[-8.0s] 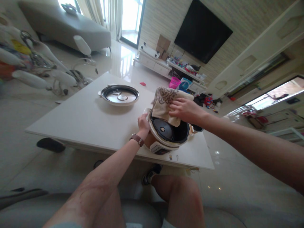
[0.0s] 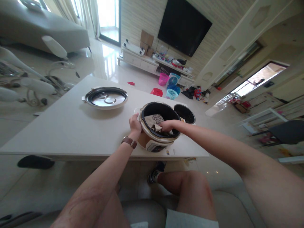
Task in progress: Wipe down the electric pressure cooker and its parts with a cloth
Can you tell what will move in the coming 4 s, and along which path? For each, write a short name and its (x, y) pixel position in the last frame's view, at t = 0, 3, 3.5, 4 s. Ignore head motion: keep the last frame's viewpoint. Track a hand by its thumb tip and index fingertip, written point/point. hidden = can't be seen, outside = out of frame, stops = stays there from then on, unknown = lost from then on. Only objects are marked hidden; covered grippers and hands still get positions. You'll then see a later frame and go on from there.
beige patterned cloth: (156, 124) hidden (154, 110) (166, 126)

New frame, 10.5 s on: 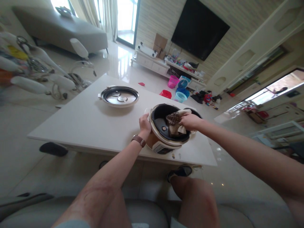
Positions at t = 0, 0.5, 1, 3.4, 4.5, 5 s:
beige patterned cloth: (177, 121) (174, 106) (166, 124) (170, 117) hidden (213, 146)
right hand: (185, 127)/(182, 128) (178, 104)/(175, 102) (162, 129)/(161, 127) (183, 120)/(176, 116) unknown

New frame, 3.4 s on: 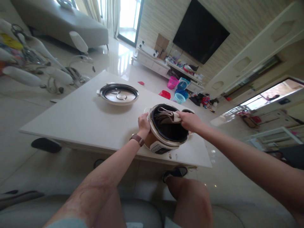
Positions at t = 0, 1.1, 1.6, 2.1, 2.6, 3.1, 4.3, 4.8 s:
beige patterned cloth: (169, 118) hidden (209, 148) (191, 150) stops
gold and white pressure cooker body: (167, 130) (166, 129) (166, 129) (166, 129) (166, 128) (164, 114) (166, 112) (165, 112)
gold inner pot with black lining: (189, 113) (189, 113) (189, 113) (189, 113) (189, 113) (189, 113) (194, 122) (205, 122)

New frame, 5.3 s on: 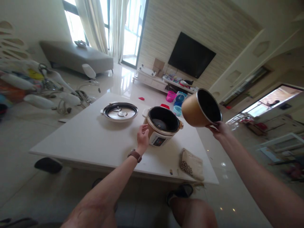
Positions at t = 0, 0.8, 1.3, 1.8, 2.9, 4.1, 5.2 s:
gold and white pressure cooker body: (162, 125) (160, 130) (161, 131) (161, 129) (161, 136) (157, 141) (157, 141)
gold inner pot with black lining: (201, 108) (169, 114) (166, 117) (164, 119) (164, 130) stops
round pressure cooker lid: (120, 112) (120, 112) (120, 112) (120, 112) (120, 112) (120, 116) (192, 151)
left hand: (148, 130)/(148, 126) (153, 132)/(152, 125) (153, 132)/(152, 125) (152, 133)/(153, 126) (126, 124)/(121, 125) (121, 121)/(120, 119) (153, 225)/(168, 185)
right hand: (210, 122)/(213, 119) (181, 120)/(183, 119) (177, 123)/(179, 123) (175, 127)/(177, 130) (161, 148)/(163, 141) (137, 192)/(142, 193) (227, 218)/(249, 192)

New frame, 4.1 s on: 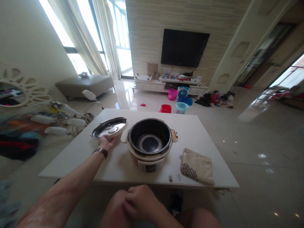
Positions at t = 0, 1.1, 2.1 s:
left hand: (109, 134)/(108, 132) outside/(77, 220) (141, 208)/(185, 205)
right hand: (123, 209)/(130, 209) outside unknown

